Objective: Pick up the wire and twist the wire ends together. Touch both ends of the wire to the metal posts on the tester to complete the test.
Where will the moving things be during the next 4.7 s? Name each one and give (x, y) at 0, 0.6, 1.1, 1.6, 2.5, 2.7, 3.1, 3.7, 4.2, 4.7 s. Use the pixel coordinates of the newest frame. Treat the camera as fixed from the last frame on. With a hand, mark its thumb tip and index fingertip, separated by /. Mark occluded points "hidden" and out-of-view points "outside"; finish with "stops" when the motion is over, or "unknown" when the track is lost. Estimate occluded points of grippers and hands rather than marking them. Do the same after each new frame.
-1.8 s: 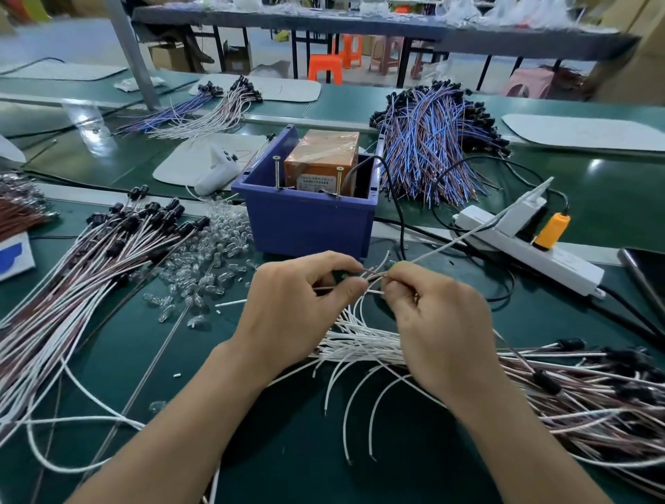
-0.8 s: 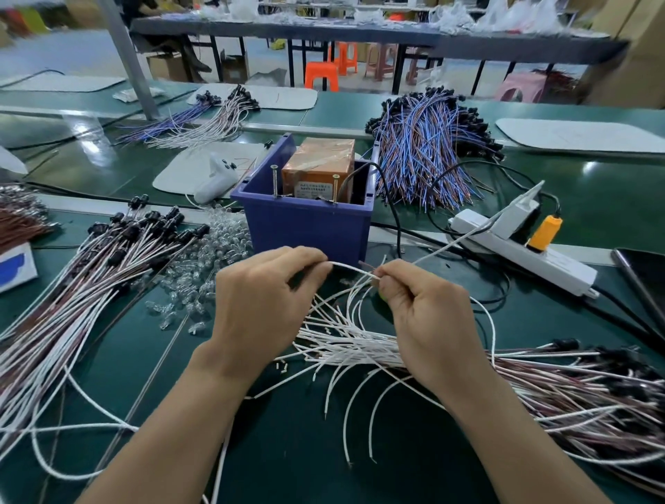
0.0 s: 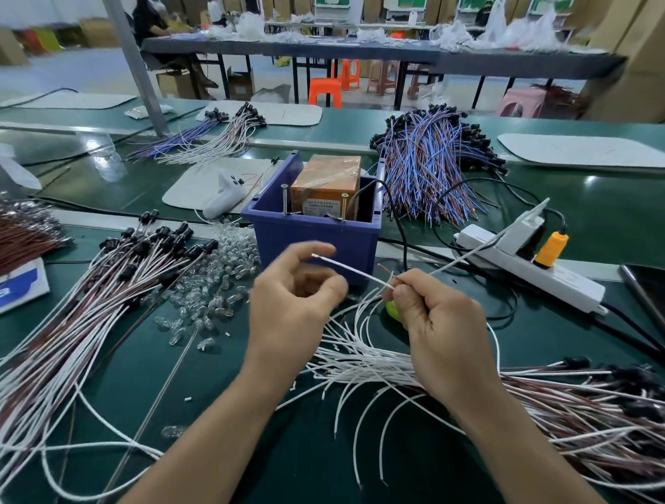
white and brown wire with black socket: (379, 282) (348, 279) (345, 297) (348, 300) (353, 300) (353, 301) (345, 284) (465, 348) (451, 346) hidden
bundle of white and brown wires: (509, 395) (509, 395) (509, 395) (509, 395) (509, 395) (509, 395) (509, 395) (509, 395) (509, 395) (526, 402)
left hand: (343, 281)/(339, 253) (297, 238)/(312, 246) (304, 244)/(316, 253) (310, 242)/(323, 251) (310, 237)/(325, 244) (310, 237)/(324, 244) (307, 253)/(323, 253) (328, 281)/(348, 284) (353, 286)/(325, 328) (398, 401)/(407, 347)
right hand: (394, 286)/(388, 303) (354, 229)/(341, 234) (364, 237)/(362, 238) (363, 235)/(367, 240) (363, 216)/(372, 222) (365, 218)/(371, 224) (336, 289)/(375, 305) (513, 353)/(525, 343) (449, 368)/(445, 329) (399, 393)/(409, 355)

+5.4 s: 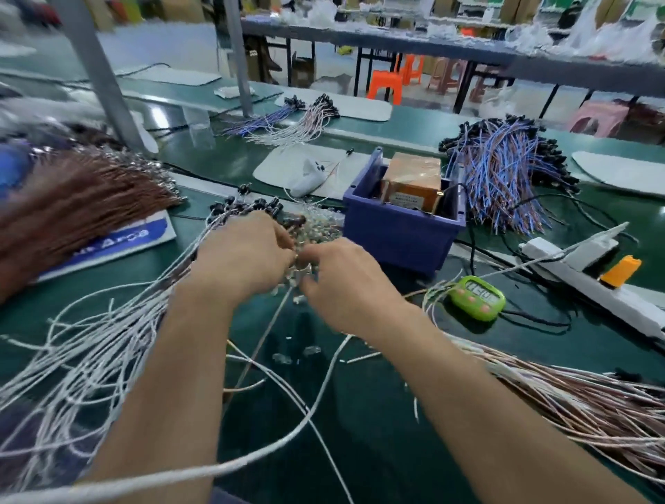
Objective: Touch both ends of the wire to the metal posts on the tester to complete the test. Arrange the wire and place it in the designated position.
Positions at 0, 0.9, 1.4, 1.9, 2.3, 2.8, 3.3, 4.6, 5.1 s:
white and brown wire with black socket: hidden (211, 241) (235, 185) (463, 210) (554, 275) (471, 290) (449, 296) (479, 281) (423, 278)
left hand: (292, 252)/(294, 249) (220, 262)/(217, 245) (188, 233)/(188, 226) (345, 250)/(359, 247) (418, 290)/(440, 296) (444, 326)/(475, 324) (422, 284)/(432, 276) (421, 279)/(427, 271) (398, 251)/(408, 255)
right hand: (308, 275)/(290, 264) (240, 232)/(221, 241) (279, 153)/(260, 165) (534, 244)/(520, 232) (632, 264)/(618, 250) (467, 302)/(467, 318) (467, 309)/(461, 291) (493, 285)/(490, 282) (439, 239)/(431, 246)

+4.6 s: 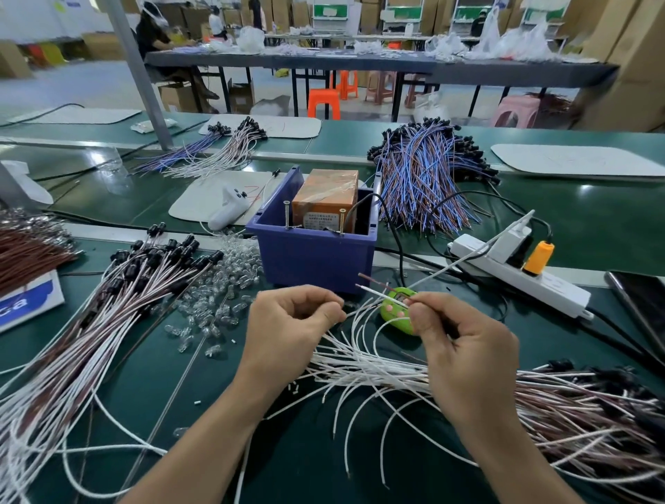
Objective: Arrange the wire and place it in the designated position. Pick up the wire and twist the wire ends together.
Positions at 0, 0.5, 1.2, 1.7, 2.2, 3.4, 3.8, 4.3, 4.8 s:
white and brown wire with black socket: (395, 301) (338, 307) (314, 329) (309, 326) (309, 326) (311, 324) (367, 301) (439, 311) (472, 337)
left hand: (341, 307)/(345, 297) (313, 279)/(322, 283) (290, 260)/(303, 276) (285, 249)/(297, 265) (289, 249)/(299, 265) (307, 263)/(312, 282) (334, 256)/(332, 268) (310, 261)/(309, 263) (366, 342)/(365, 337)
right hand: (410, 304)/(406, 301) (342, 264)/(338, 273) (369, 244)/(367, 261) (363, 243)/(363, 261) (371, 239)/(369, 254) (366, 271)/(360, 285) (340, 320)/(330, 338) (503, 282)/(501, 305) (439, 359)/(448, 377)

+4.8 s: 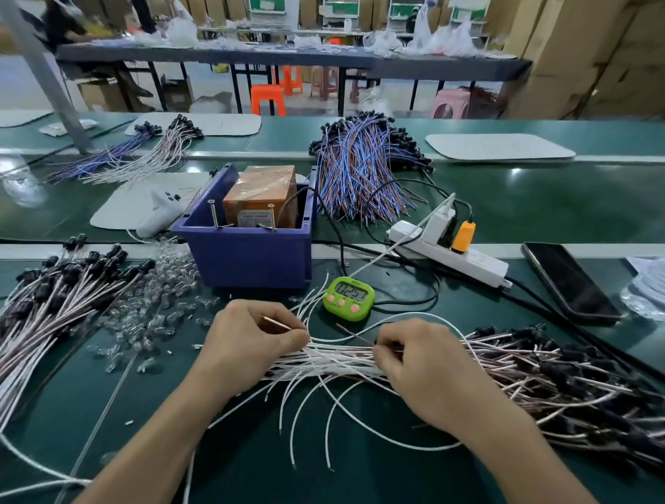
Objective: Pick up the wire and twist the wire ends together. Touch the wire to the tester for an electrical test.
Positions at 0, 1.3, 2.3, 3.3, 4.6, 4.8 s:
bundle of white and brown wires: (457, 369) (457, 369) (462, 378) (444, 371) stops
left hand: (308, 334)/(307, 329) (257, 287)/(230, 248) (448, 403)/(462, 352) (435, 406)/(449, 332) (455, 401)/(457, 309) (456, 412)/(457, 346)
right hand: (377, 340)/(387, 356) (409, 346)/(406, 349) (567, 412)/(553, 345) (570, 371)/(555, 365) (484, 350)/(463, 320) (502, 339)/(482, 337)

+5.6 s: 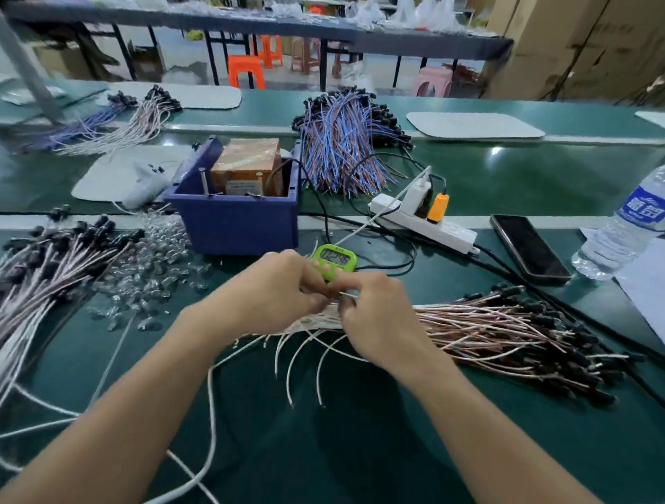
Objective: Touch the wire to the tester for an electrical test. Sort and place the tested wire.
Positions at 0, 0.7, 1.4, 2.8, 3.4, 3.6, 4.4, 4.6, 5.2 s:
white and brown wire with black socket: hidden hidden outside (264, 251) (304, 299) (287, 281) (267, 308) (296, 259) (311, 252)
left hand: (324, 301)/(336, 299) outside outside (204, 282)/(220, 246) (293, 286)/(295, 281) (272, 283)/(277, 273) (263, 299)/(270, 267) (244, 270)/(237, 229) (224, 268)/(218, 248)
right hand: (346, 302)/(319, 290) (40, 321)/outside (64, 255)/(28, 266) (299, 272)/(290, 286) (302, 295)/(295, 302) (298, 284)/(294, 295) (249, 312)/(274, 325) (313, 263)/(328, 284) (325, 262)/(345, 287)

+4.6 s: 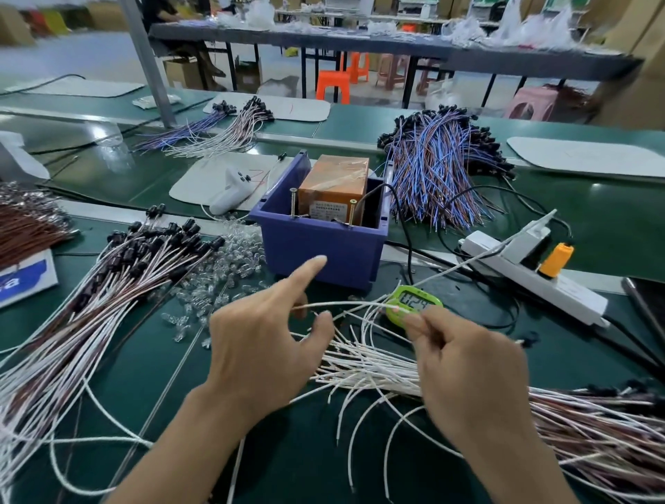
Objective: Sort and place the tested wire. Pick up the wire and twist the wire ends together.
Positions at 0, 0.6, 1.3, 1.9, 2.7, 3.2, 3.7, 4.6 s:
white and brown wire with black socket: (384, 306) (402, 300) (400, 298) (334, 336) (347, 320) (350, 326) (353, 332) (354, 331)
left hand: (324, 307)/(323, 260) (300, 298)/(298, 275) (284, 284)/(276, 268) (311, 282)/(322, 303) (334, 273)/(342, 302) (331, 268)/(340, 300) stops
right hand: (405, 315)/(418, 343) (418, 314)/(440, 351) (420, 313)/(428, 340) (366, 351)/(359, 326) (380, 232)/(376, 251) (394, 227)/(389, 248) (403, 217)/(395, 238) (400, 212)/(392, 231)

